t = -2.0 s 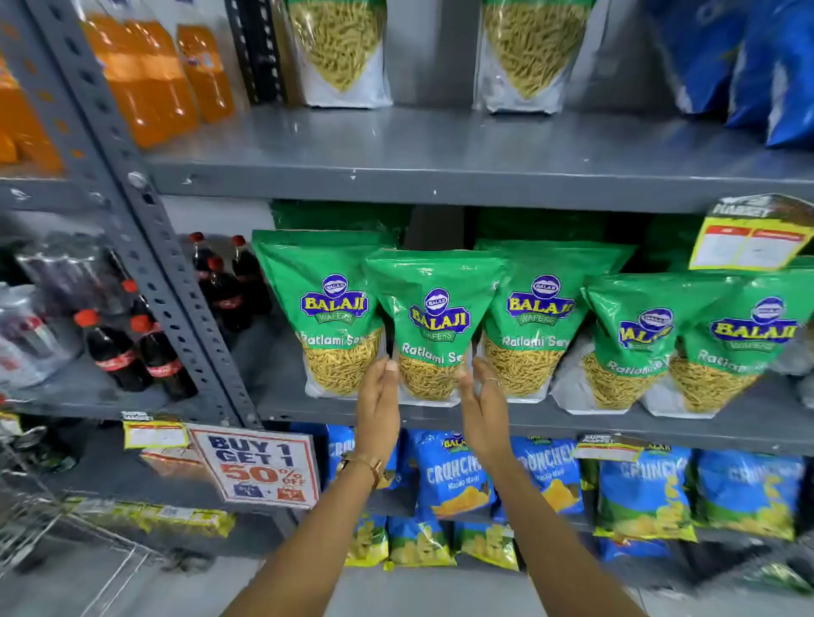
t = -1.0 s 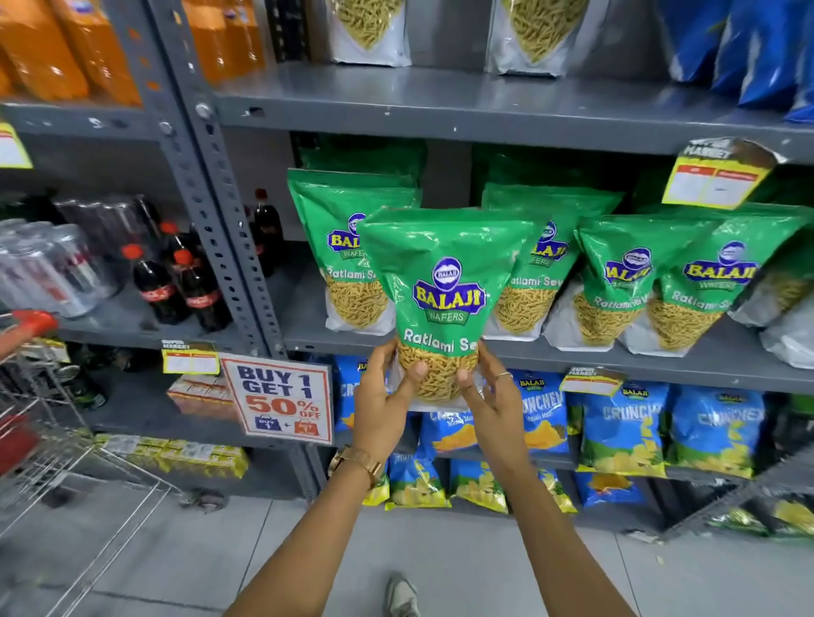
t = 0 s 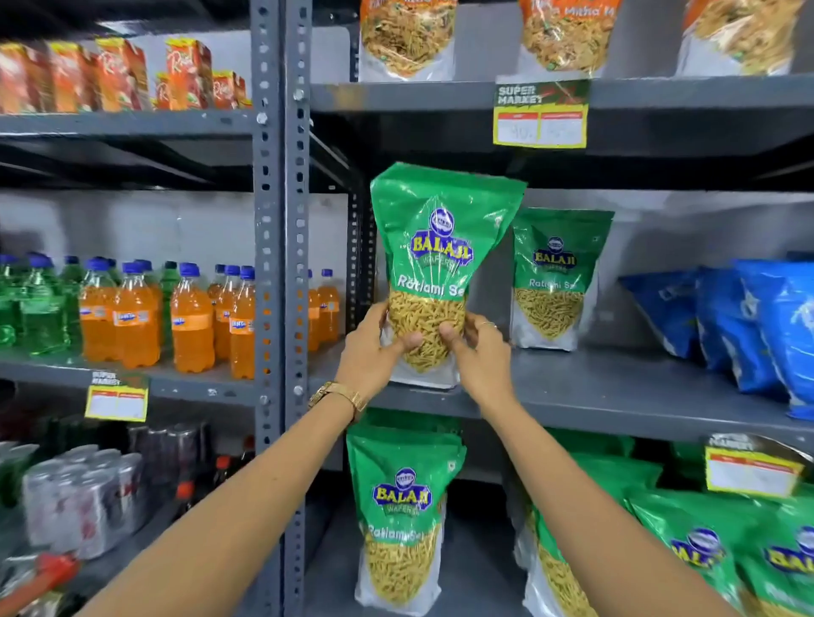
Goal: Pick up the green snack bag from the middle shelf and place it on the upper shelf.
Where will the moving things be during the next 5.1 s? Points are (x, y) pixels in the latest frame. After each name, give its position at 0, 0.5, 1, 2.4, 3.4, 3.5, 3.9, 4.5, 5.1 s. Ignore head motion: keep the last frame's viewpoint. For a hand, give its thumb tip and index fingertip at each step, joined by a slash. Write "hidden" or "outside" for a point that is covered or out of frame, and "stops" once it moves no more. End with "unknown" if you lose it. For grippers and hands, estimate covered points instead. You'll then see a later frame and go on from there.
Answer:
green Balaji Ratlami Sev bag: (435, 270) (414, 272) (414, 270) (427, 275) stops
green Balaji Ratlami Sev bag: (693, 550) hidden hidden (679, 564) (727, 392) (730, 327) (611, 288) (567, 284) (561, 348)
left hand: (426, 332)/(404, 301) (410, 319)/(392, 300) (414, 340)/(379, 301) outside/(647, 574) (714, 513)/(677, 444) (711, 438)/(698, 386) (607, 333)/(589, 330) (565, 317)/(546, 315) (538, 377)/(517, 333)
right hand: (438, 322)/(447, 316) (416, 318)/(433, 309) (422, 328)/(446, 309) outside/(708, 602) (764, 543)/(752, 482) (744, 466)/(744, 415) (629, 343)/(632, 327) (574, 325)/(585, 308) (583, 378)/(577, 360)

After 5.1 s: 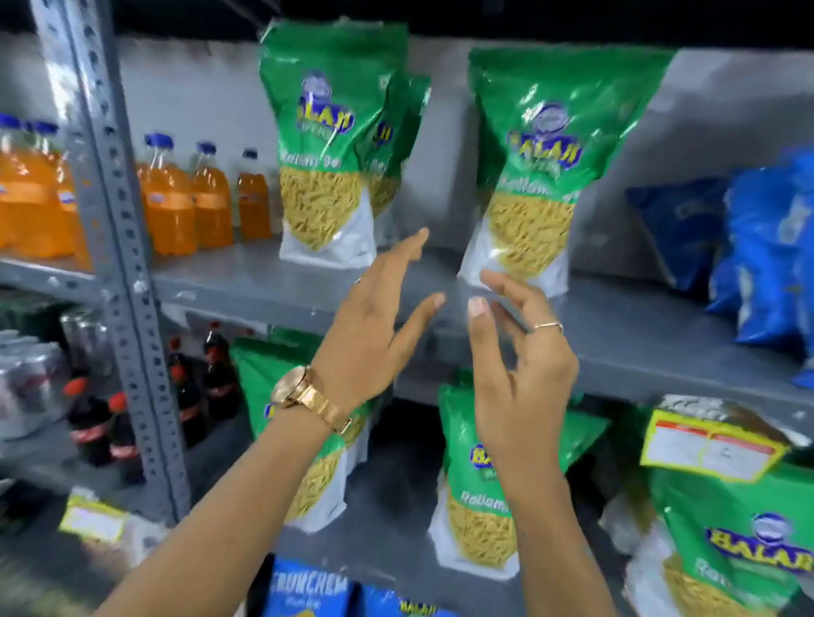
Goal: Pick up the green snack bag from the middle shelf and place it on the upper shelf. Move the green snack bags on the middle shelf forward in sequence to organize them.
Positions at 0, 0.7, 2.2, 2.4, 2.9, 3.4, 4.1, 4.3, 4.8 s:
green Balaji Ratlami Sev bag: (290, 426) (310, 428) (300, 434) stops
green Balaji Ratlami Sev bag: (481, 481) (481, 481) (481, 481) (481, 481) (480, 473) (486, 474) (464, 475) stops
left hand: (437, 296)/(420, 232) (243, 412)/(273, 408) (412, 529)/(404, 488) (434, 474)/(429, 455) (425, 461)/(467, 467) (432, 463)/(465, 472) (655, 587)/(627, 541) (635, 530)/(610, 502) (665, 514)/(669, 512)
right hand: (481, 301)/(482, 275) (363, 430)/(377, 425) (529, 528)/(504, 544) (577, 514)/(575, 496) (517, 483)/(490, 478) (520, 483)/(494, 480) outside/(782, 616) outside/(808, 559) (728, 539)/(701, 528)

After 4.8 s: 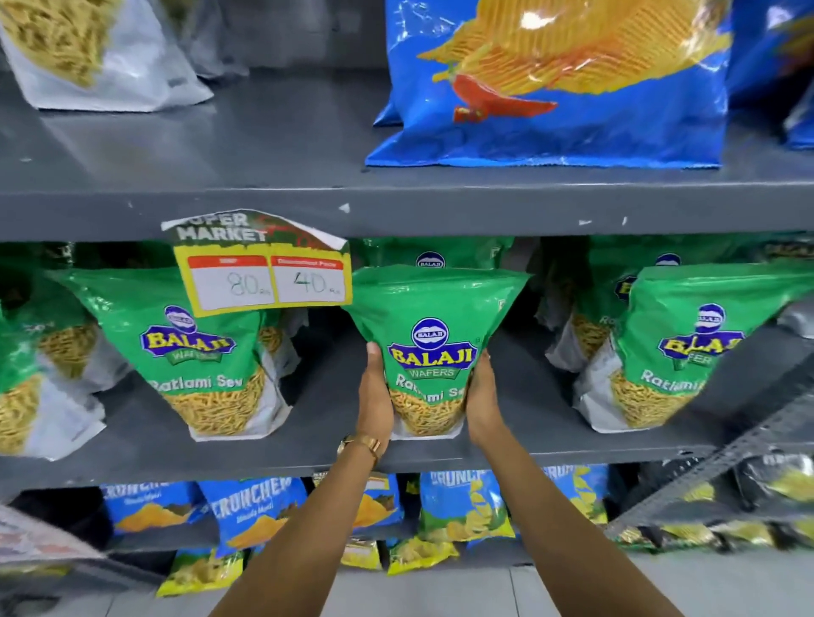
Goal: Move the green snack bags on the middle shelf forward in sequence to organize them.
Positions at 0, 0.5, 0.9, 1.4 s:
green Balaji Ratlami Sev bag: (680, 350) (680, 350) (680, 350) (654, 343)
left hand: (383, 341)/(409, 334) (383, 338)/(410, 334) (561, 446)/(496, 396) (637, 339)/(598, 322)
right hand: (469, 341)/(442, 340) (476, 336)/(449, 333) (645, 398)/(591, 397) (720, 340)/(690, 330)

